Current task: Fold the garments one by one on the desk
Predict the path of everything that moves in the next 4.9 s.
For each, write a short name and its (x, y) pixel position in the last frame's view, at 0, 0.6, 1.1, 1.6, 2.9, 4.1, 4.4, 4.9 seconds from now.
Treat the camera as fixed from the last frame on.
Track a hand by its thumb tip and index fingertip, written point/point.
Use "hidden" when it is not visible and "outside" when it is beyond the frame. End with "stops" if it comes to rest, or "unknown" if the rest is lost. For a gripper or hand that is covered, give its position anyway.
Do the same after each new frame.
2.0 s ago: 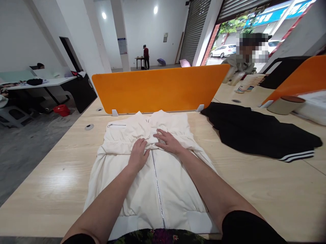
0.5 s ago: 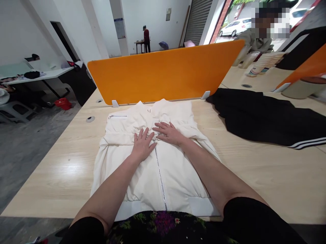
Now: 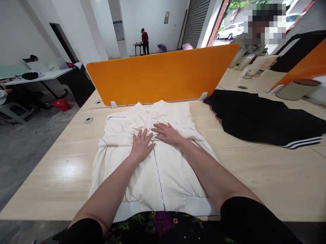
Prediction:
white zip-up jacket: (153, 151) (153, 151) (153, 151) (153, 151) (150, 160) (146, 197) (143, 153) (146, 150)
right hand: (156, 137)/(151, 130) (155, 137)/(151, 130) (155, 139)/(152, 128) (155, 138)/(152, 128) (189, 217)/(184, 186) (236, 173)/(213, 164) (182, 114)/(176, 115) (177, 117)/(179, 110)

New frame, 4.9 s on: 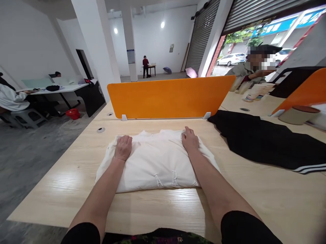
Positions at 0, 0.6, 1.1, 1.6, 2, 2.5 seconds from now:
white zip-up jacket: (156, 161) (157, 164) (167, 165) stops
left hand: (130, 140)/(131, 139) (134, 146)/(134, 141) (133, 143)/(132, 143) (158, 145)/(156, 140) (128, 146)/(125, 141) (157, 148)/(155, 142)
right hand: (184, 133)/(185, 127) (188, 135)/(187, 136) (158, 145)/(157, 140) stops

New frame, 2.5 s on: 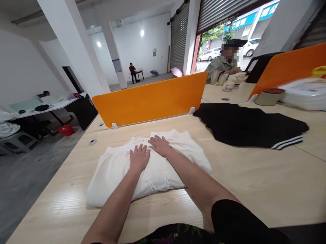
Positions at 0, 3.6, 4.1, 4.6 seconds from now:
white zip-up jacket: (149, 167) (115, 178) (131, 178) (136, 182)
right hand: (149, 147)/(148, 142) (113, 167)/(111, 164) (134, 170)/(136, 170) (148, 174)/(144, 167)

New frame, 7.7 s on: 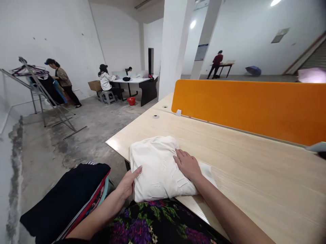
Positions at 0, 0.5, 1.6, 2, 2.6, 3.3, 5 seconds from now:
white zip-up jacket: (164, 171) (163, 176) (62, 190) (73, 183) stops
black coat with white stripes: (321, 153) (321, 153) (321, 153) (321, 153) (321, 153) (321, 153) (299, 156)
left hand: (142, 167)/(143, 168) (139, 174)/(140, 164) (47, 207)/(40, 210) (58, 183)/(48, 179) (163, 146)/(165, 149) (220, 158)/(220, 161) (211, 144)/(210, 145)
right hand: (176, 157)/(176, 150) (178, 170)/(184, 160) (152, 159)/(151, 155) (184, 168)/(183, 166) (224, 176)/(219, 177) (290, 176)/(279, 173) (220, 164)/(224, 147)

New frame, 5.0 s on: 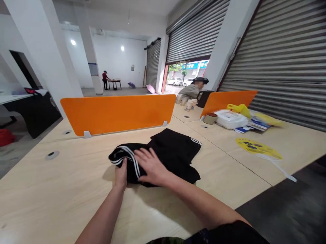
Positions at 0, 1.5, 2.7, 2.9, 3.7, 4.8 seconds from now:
black coat with white stripes: (163, 157) (149, 167) (129, 185) (133, 179) (132, 172) (141, 202)
left hand: (128, 159)/(128, 159) outside (26, 174)/(15, 172) (79, 190)/(74, 193) (93, 178)/(95, 184) outside
right hand: (139, 178)/(135, 160) (190, 104)/(183, 104) (137, 173)/(138, 172) (161, 135)/(159, 134) (176, 170)/(176, 170) outside

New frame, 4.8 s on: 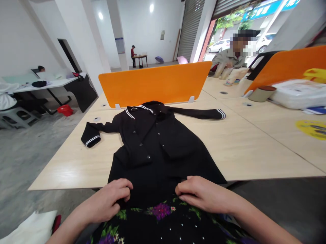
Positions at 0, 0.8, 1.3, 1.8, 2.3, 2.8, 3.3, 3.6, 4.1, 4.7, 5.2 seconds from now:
left hand: (116, 203)/(127, 206) (138, 195)/(142, 200) (118, 139)/(116, 139) unknown
right hand: (181, 196)/(182, 202) (173, 186)/(171, 187) (174, 156)/(172, 149) (177, 155)/(175, 150) (177, 154)/(175, 149) (177, 153)/(174, 149) (176, 153)/(175, 149) (176, 153)/(173, 149) (179, 162)/(175, 156) (169, 167)/(169, 166) (160, 171)/(158, 171)

